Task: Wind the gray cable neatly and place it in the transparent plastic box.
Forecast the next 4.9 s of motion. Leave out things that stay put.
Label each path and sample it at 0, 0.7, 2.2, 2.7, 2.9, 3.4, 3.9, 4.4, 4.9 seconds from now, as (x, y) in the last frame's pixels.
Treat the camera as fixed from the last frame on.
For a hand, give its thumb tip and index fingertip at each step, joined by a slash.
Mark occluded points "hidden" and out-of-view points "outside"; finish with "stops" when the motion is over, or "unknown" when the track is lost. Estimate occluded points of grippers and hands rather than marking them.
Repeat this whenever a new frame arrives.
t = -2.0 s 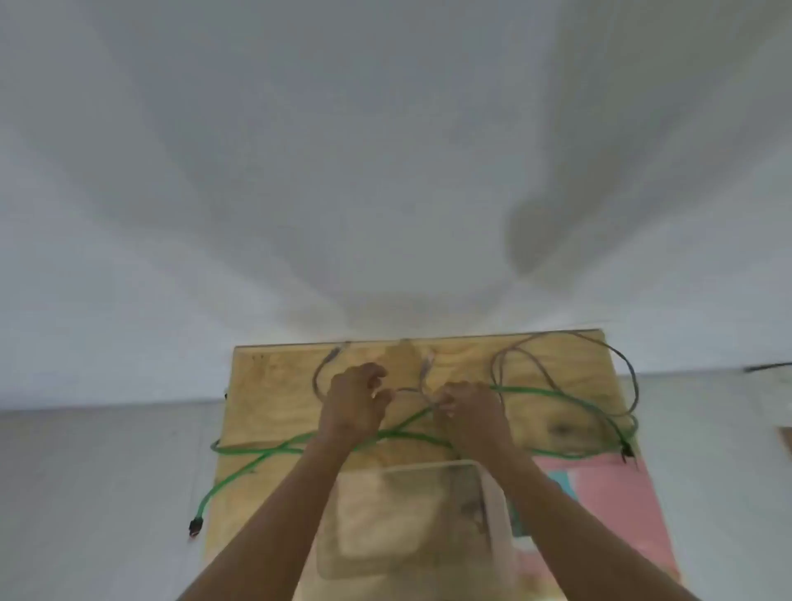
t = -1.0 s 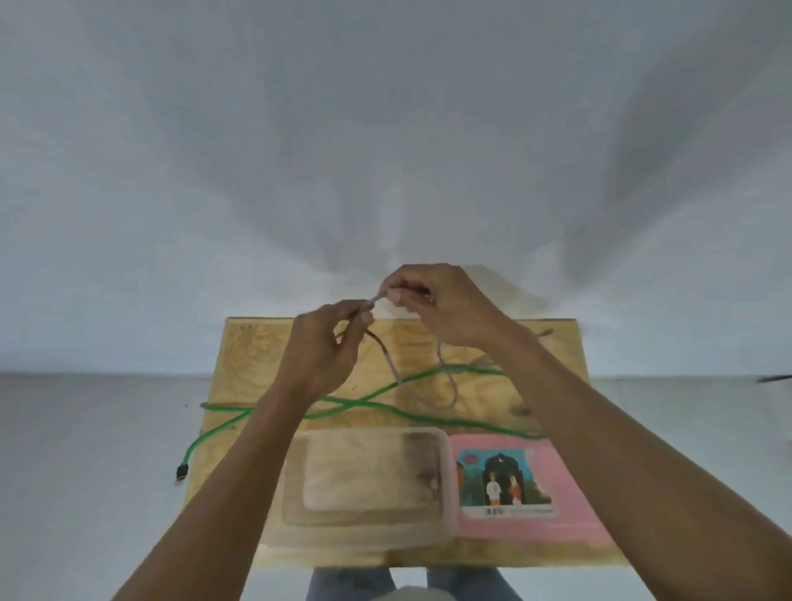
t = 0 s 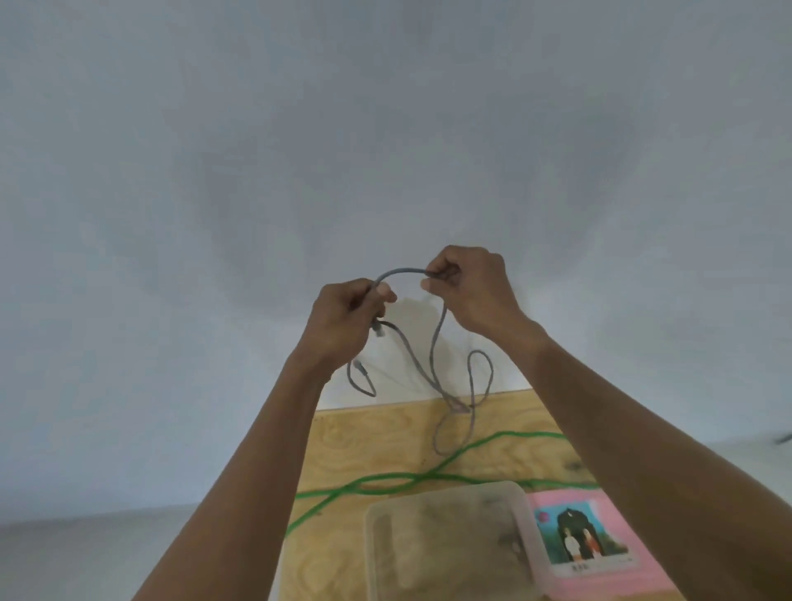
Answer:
gray cable: (427, 353) (465, 348) (450, 271) (423, 243) (427, 263) (436, 263) (442, 244) (427, 245) (449, 269)
left hand: (383, 284)/(393, 304) (433, 247)/(434, 282) (463, 192)/(481, 184) (425, 187)/(425, 167) (416, 222)/(432, 204) (437, 230)/(465, 245) (476, 190)/(497, 198) (438, 209)/(455, 235) (453, 212)/(496, 258)
right hand: (423, 279)/(428, 275) (446, 293)/(468, 273) (443, 236)/(430, 252) (431, 246)/(418, 255) (433, 261)/(413, 257) (447, 200)/(446, 186) (444, 252)/(445, 274) (439, 273)/(438, 291) (458, 222)/(485, 210)

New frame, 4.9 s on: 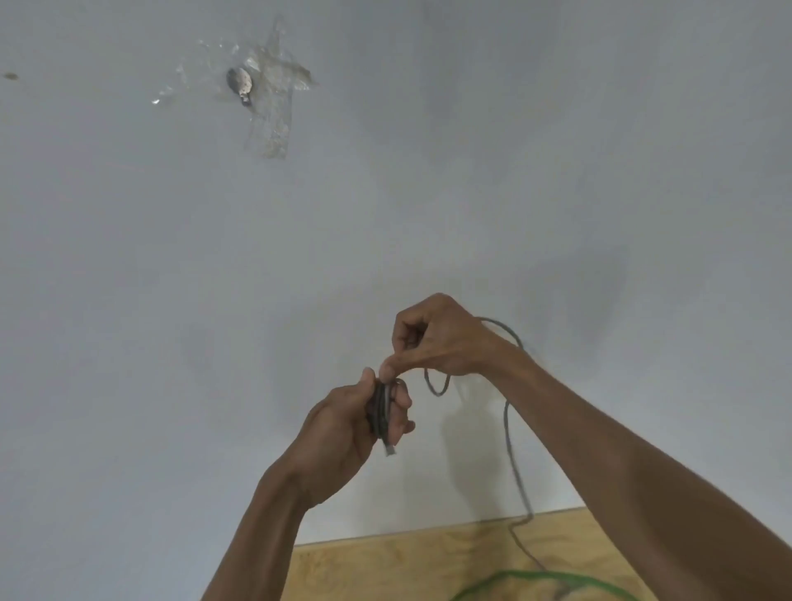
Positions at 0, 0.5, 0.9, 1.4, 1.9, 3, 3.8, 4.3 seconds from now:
gray cable: (382, 409) (371, 370) (344, 386) (374, 392) (410, 423) (382, 396) (356, 389) (390, 377)
left hand: (371, 365)/(410, 403) (352, 333)/(388, 330) (344, 362)/(361, 390) (339, 379)/(356, 419) (398, 381)/(444, 422) (356, 353)/(413, 382) (340, 341)/(394, 384) (357, 335)/(424, 379)
right hand: (377, 373)/(406, 357) (362, 429)/(355, 432) (384, 409)/(378, 404) (400, 354)/(411, 351) (393, 323)/(397, 333) (381, 349)/(386, 356) (378, 376)/(361, 375) (396, 379)/(392, 390)

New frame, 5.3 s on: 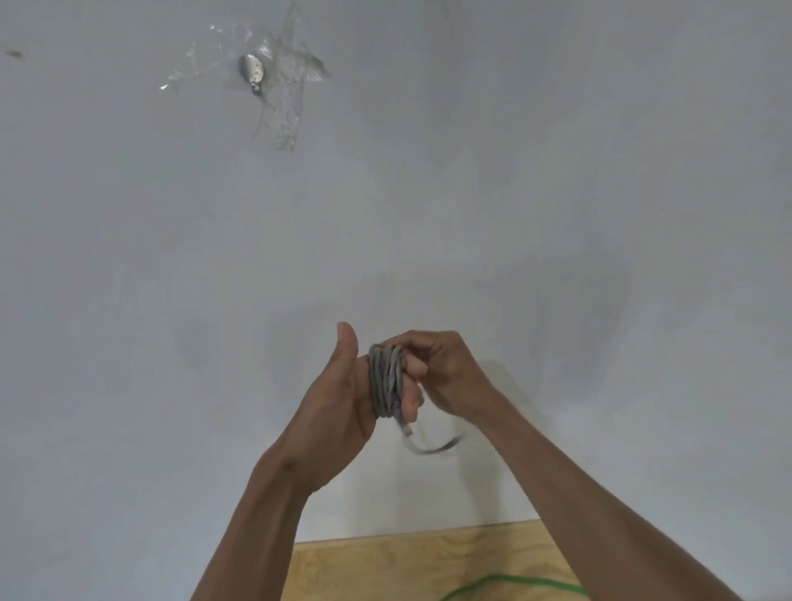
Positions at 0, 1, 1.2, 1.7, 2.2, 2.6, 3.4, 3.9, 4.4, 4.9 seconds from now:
gray cable: (386, 382) (373, 420) (377, 400) (357, 367) (353, 362) (368, 380) (370, 409) (380, 425) (387, 435) (374, 424)
left hand: (350, 328)/(429, 380) (358, 357)/(403, 430) (338, 343)/(416, 404) (320, 330)/(387, 343) (344, 334)/(363, 352) (347, 335)/(351, 389) (345, 357)/(415, 383) (369, 356)/(380, 436) (371, 357)/(374, 427) (336, 361)/(355, 423)
right hand: (384, 359)/(379, 361) (379, 373)/(384, 366) (388, 353)/(377, 355) (371, 427)/(353, 422) (379, 442)/(385, 437) (403, 382)/(412, 390) (378, 381)/(380, 363) (368, 390)/(375, 398) (362, 398)/(379, 405) (369, 383)/(380, 370)

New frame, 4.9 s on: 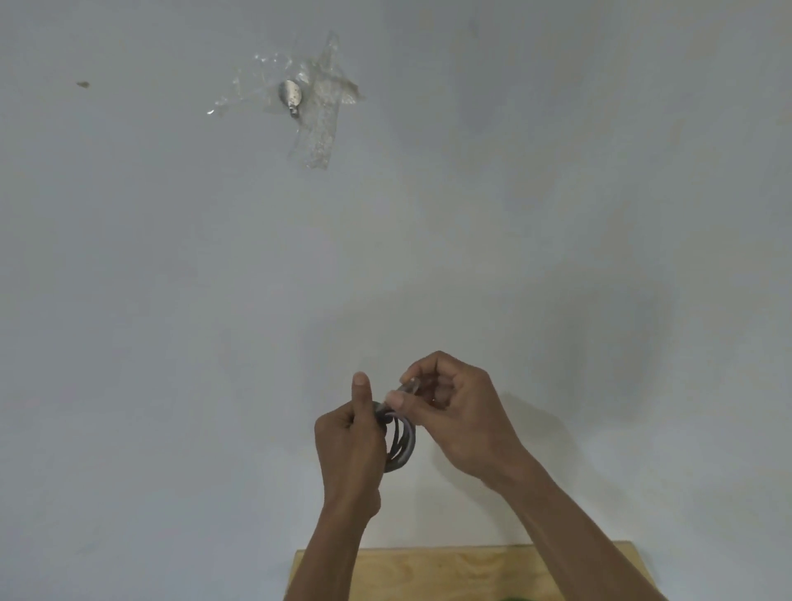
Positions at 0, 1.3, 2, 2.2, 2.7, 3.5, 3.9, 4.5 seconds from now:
gray cable: (396, 436) (386, 433) (384, 447) (381, 451) (372, 454) (373, 461) (385, 467) (367, 467)
left hand: (360, 371)/(378, 433) (350, 375)/(373, 424) (352, 383)/(358, 441) (346, 384)/(350, 451) (335, 390)/(360, 455) (334, 405)/(350, 465) (348, 417)/(377, 464) (355, 450)/(371, 451)
right hand: (393, 395)/(403, 382) (388, 422)/(378, 427) (378, 458)/(372, 447) (375, 458)/(373, 437) (375, 456)/(372, 441) (368, 478)/(379, 442) (386, 470)/(393, 440) (367, 479)/(379, 446)

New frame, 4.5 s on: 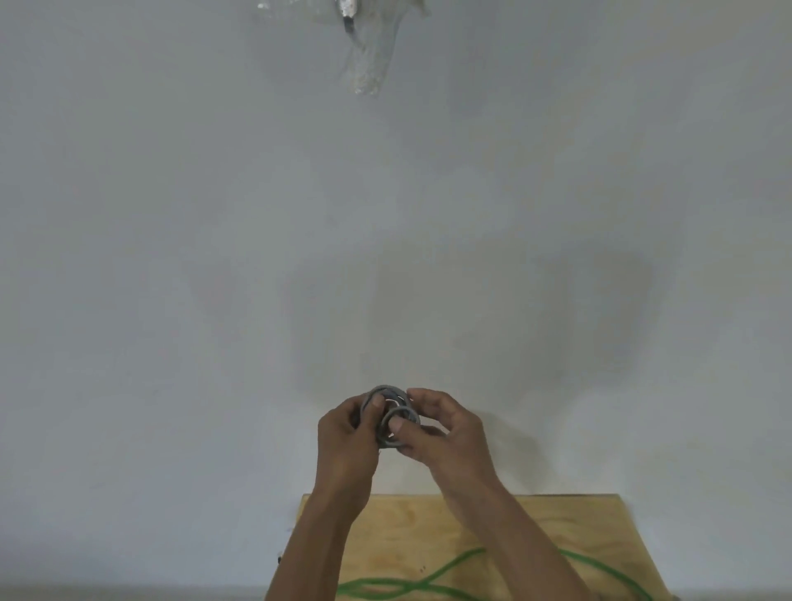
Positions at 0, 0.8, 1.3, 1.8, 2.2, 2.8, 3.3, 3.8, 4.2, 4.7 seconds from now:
gray cable: (391, 415) (400, 415) (403, 415) (393, 427) (391, 429) (394, 425) (420, 414) stops
left hand: (378, 399)/(394, 400) (399, 411)/(411, 407) (388, 398)/(395, 427) (378, 408)/(388, 438) (370, 419)/(382, 423) (374, 412)/(393, 420) (401, 395)/(420, 415) (393, 395)/(414, 404) (387, 395)/(408, 399) (395, 404)/(408, 409)
right hand: (393, 426)/(404, 396) (407, 415)/(414, 392) (416, 407)/(419, 387) (398, 431)/(395, 411) (409, 423)/(412, 426) (458, 382)/(462, 386) (426, 438)/(416, 434) (416, 423)/(410, 417) (411, 429)/(402, 417) (428, 441)/(410, 433)

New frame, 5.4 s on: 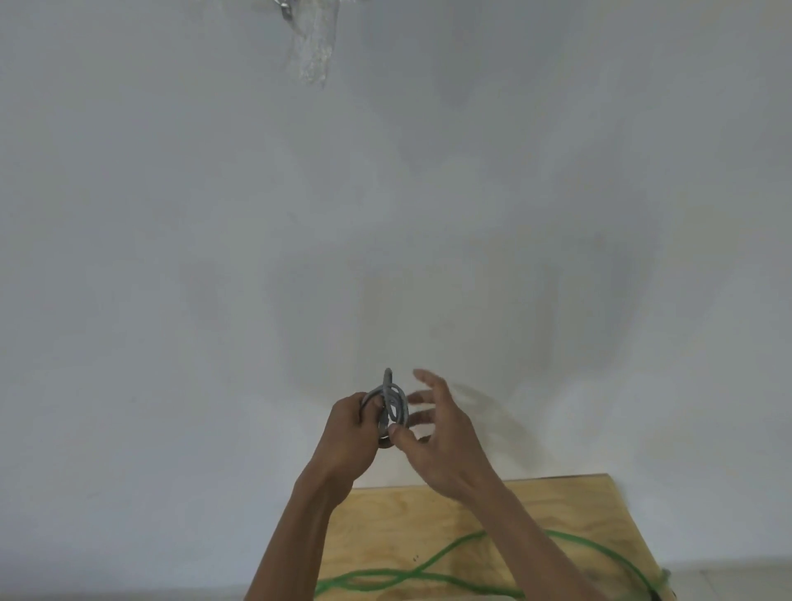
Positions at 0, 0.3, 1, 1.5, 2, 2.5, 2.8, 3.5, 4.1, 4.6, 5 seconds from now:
gray cable: (387, 410) (379, 400) (355, 407) (360, 401) (380, 407) (388, 403) (387, 408) (361, 429) (354, 501) (386, 581) outside
left hand: (374, 402)/(396, 419) (371, 404)/(396, 409) (337, 398)/(367, 395) (339, 393)/(358, 399) (359, 401)/(376, 403) (368, 399)/(382, 401) (369, 401)/(392, 409) (344, 421)/(370, 424) (335, 493)/(364, 503) (358, 562)/(380, 580) outside
right hand: (392, 426)/(407, 377) (379, 437)/(369, 413) (424, 391)/(410, 399) (411, 423)/(401, 418) (403, 415)/(407, 408) (385, 414)/(383, 406) (390, 416)/(390, 406) (373, 423)/(375, 412) (363, 507)/(375, 491) (401, 583)/(412, 565) outside

